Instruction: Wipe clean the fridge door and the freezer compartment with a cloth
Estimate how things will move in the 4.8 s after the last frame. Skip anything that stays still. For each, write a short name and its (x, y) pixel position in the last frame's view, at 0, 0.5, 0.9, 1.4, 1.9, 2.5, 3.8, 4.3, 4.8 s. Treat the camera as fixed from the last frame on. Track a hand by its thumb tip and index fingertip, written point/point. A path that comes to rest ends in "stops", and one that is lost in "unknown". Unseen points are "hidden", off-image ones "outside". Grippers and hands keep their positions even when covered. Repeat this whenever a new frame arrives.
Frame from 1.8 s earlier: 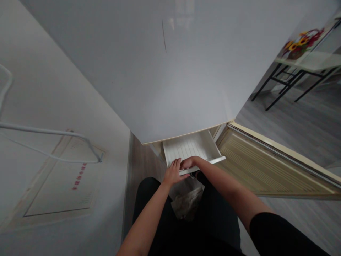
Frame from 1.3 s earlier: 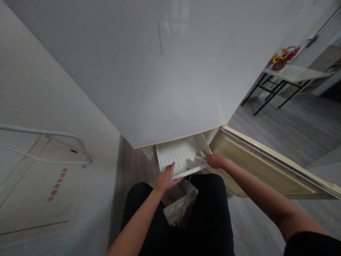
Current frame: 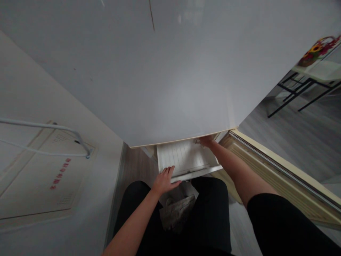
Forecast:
white cleaning cloth: (198, 143) (200, 167) (204, 165) (210, 164) (158, 175) (223, 164) (190, 202) (167, 174) (153, 156)
left hand: (179, 181)/(174, 167) (181, 183)/(175, 167) (180, 181)/(174, 165) (180, 181)/(175, 168) (149, 179)/(151, 174) (181, 186)/(182, 187) (196, 223)/(204, 206) (193, 229)/(196, 218) (172, 223)/(174, 217)
right hand: (199, 142)/(195, 140) (204, 169)/(203, 172) unknown

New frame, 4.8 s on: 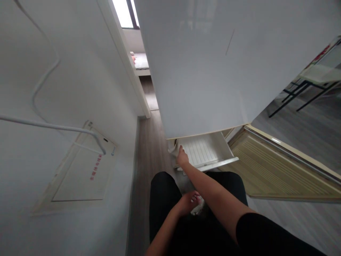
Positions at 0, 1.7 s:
white cleaning cloth: (174, 150) (211, 171)
left hand: (201, 202)/(201, 199) (210, 161)/(206, 162)
right hand: (179, 156)/(180, 147) (215, 172)/(205, 169)

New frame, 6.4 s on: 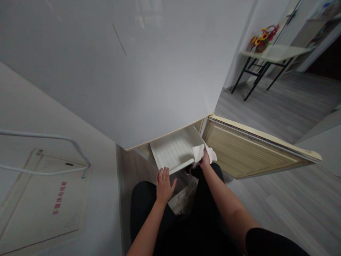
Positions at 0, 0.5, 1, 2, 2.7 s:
white cleaning cloth: (176, 174) (179, 176) (180, 173) (181, 168) (206, 155)
left hand: (175, 178)/(169, 168) (175, 178)/(169, 168) (175, 178)/(169, 168) (170, 182)/(168, 169) (182, 187)/(177, 173)

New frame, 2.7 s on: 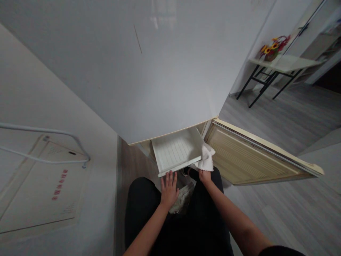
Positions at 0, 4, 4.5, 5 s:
white cleaning cloth: (206, 158) (211, 169) hidden hidden
left hand: (179, 187)/(176, 173) (184, 176)/(183, 169) (180, 177)/(178, 172) (177, 179)/(174, 176)
right hand: (199, 167)/(200, 161) (214, 163)/(210, 167) unknown

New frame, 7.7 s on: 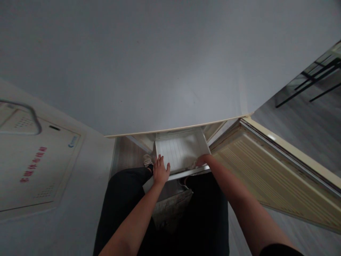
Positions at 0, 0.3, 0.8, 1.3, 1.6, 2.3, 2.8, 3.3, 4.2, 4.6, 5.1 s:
white cleaning cloth: (195, 163) (198, 153) (195, 153) (197, 143) (196, 140) (185, 158) (174, 149) (183, 149) (179, 154) (167, 157) (192, 164)
right hand: (196, 166)/(198, 164) (200, 154)/(200, 156) (197, 156)/(197, 154) (198, 144)/(197, 145) (197, 142)/(196, 141) (184, 153)/(185, 155) (173, 150)/(173, 142) (176, 150)/(183, 140) (177, 164)/(179, 148) (167, 165)/(163, 159) (194, 166)/(196, 165)

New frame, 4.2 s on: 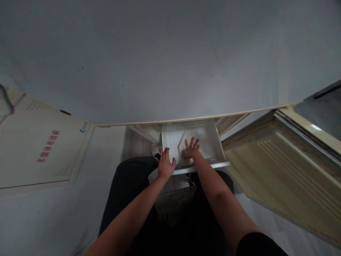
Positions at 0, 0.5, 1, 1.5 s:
white cleaning cloth: (186, 146) (173, 149) (199, 159) (178, 162)
right hand: (183, 157)/(187, 140) (172, 158)/(169, 151) (202, 162)/(203, 161) (173, 171)/(173, 171)

